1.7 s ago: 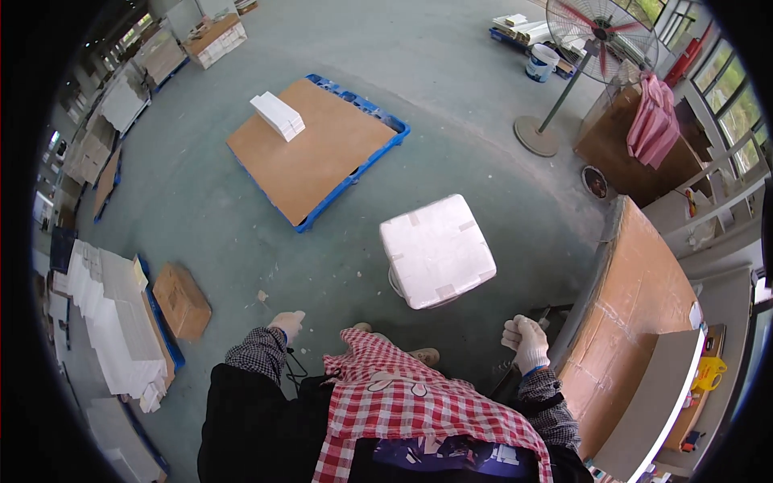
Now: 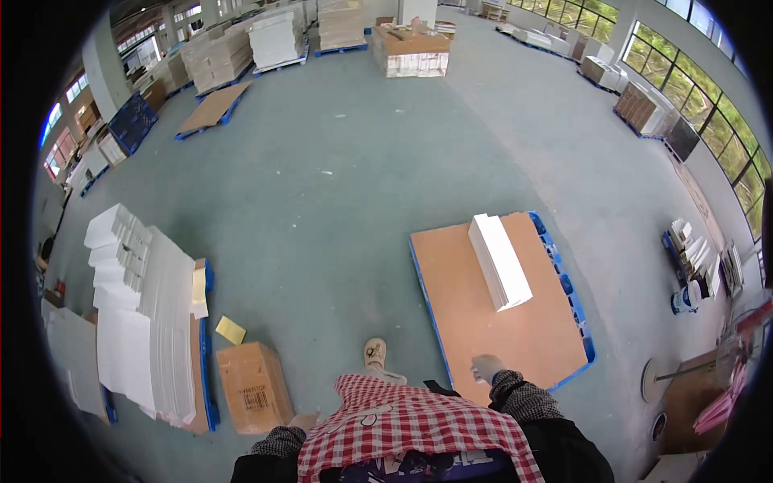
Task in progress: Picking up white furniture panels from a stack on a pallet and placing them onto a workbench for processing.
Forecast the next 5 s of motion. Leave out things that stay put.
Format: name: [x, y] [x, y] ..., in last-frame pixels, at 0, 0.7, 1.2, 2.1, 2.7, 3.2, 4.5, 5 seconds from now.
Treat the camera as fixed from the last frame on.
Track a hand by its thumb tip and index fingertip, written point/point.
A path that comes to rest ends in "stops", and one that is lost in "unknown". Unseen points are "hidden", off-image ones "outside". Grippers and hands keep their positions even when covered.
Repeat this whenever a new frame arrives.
stack of wide white panels: [496, 263] [496, 263] [496, 263] [489, 273] [474, 270] [450, 259] [442, 249] [433, 247]
left hand: [320, 418]/[319, 414] [364, 256]/[359, 255] [434, 202]/[431, 201] [469, 225]/[469, 223] [464, 221]/[461, 225] [447, 209]/[444, 218] [434, 204]/[433, 212] [411, 202]/[414, 213]
right hand: [476, 361]/[476, 365] [475, 342]/[469, 345] [492, 315]/[490, 317] [499, 326]/[504, 331] [490, 334]/[493, 334] [489, 314]/[480, 311] [486, 296]/[475, 297] [480, 284]/[472, 287]

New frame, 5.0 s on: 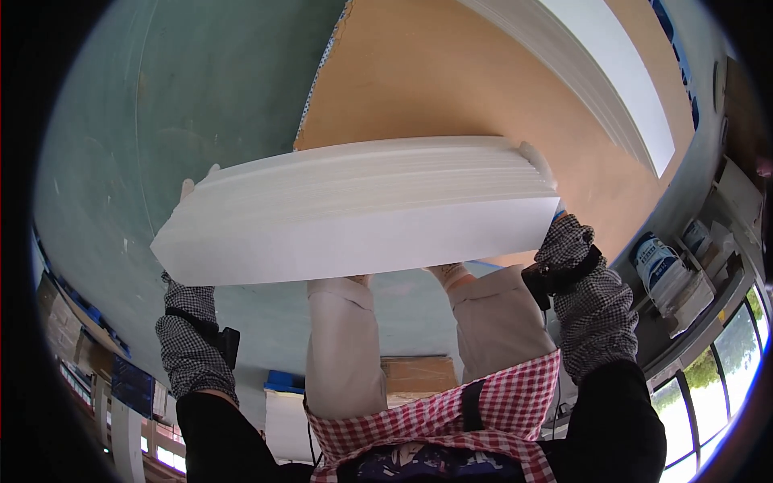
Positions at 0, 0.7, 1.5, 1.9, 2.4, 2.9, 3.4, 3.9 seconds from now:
stack of wide white panels: [360, 210] [339, 228] outside [526, 480] [556, 442] [601, 391] [643, 368] [677, 349]
left hand: [191, 185]/[220, 169] [179, 197]/[204, 176] unknown
right hand: [524, 144]/[503, 150] [525, 147]/[498, 152] [600, 426]/[580, 419] [549, 426]/[540, 424] [529, 426]/[528, 421] [556, 399]/[555, 393] [610, 378]/[610, 373] [656, 361]/[658, 356]

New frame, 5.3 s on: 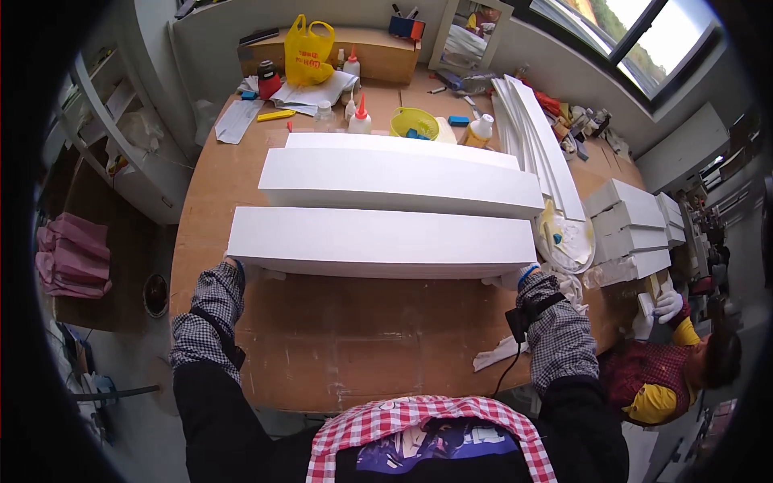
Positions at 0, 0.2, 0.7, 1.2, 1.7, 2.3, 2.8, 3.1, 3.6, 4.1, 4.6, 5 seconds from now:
stack of wide white panels: [382, 239] [393, 237] [389, 241] [403, 233] stops
left hand: [283, 247]/[281, 235] [280, 244]/[281, 235] [261, 245]/[270, 237] [281, 292]/[282, 306] [460, 379]/[455, 372] [553, 432]/[546, 426] [560, 448]/[559, 447] [566, 453]/[566, 451] outside outside outside unknown
right hand: [485, 281]/[487, 267] [494, 275]/[498, 268] [516, 222]/[506, 228] [514, 325]/[505, 342] [535, 401]/[527, 414] outside outside outside outside outside outside outside

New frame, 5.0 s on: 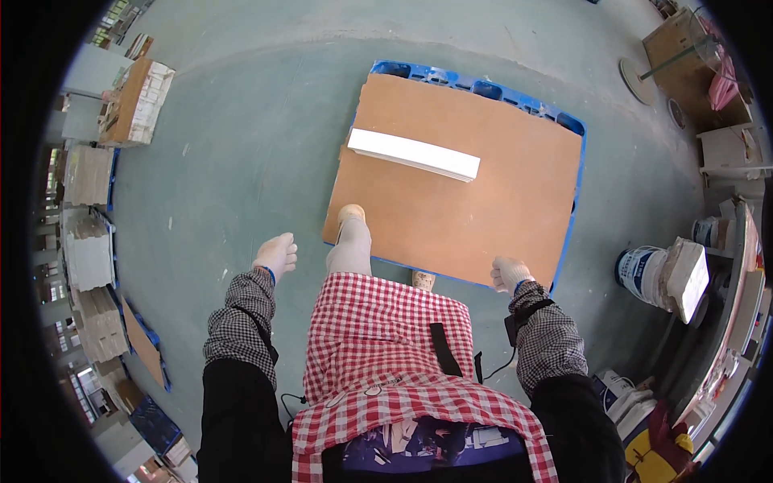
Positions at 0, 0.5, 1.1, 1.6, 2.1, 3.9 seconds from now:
stack of narrow white panels: [414, 155] [414, 155] [422, 172] [409, 177] [380, 188] [509, 375]
left hand: [294, 239]/[285, 246] [349, 148]/[342, 161] [358, 146]/[363, 150] [341, 149]/[346, 155] [307, 163]/[315, 168] [562, 254]/[552, 262]
right hand: [494, 264]/[504, 266] [500, 216]/[496, 223] [494, 183]/[490, 186] [489, 183]/[478, 185] [454, 186]/[446, 188] [497, 437]/[489, 421]

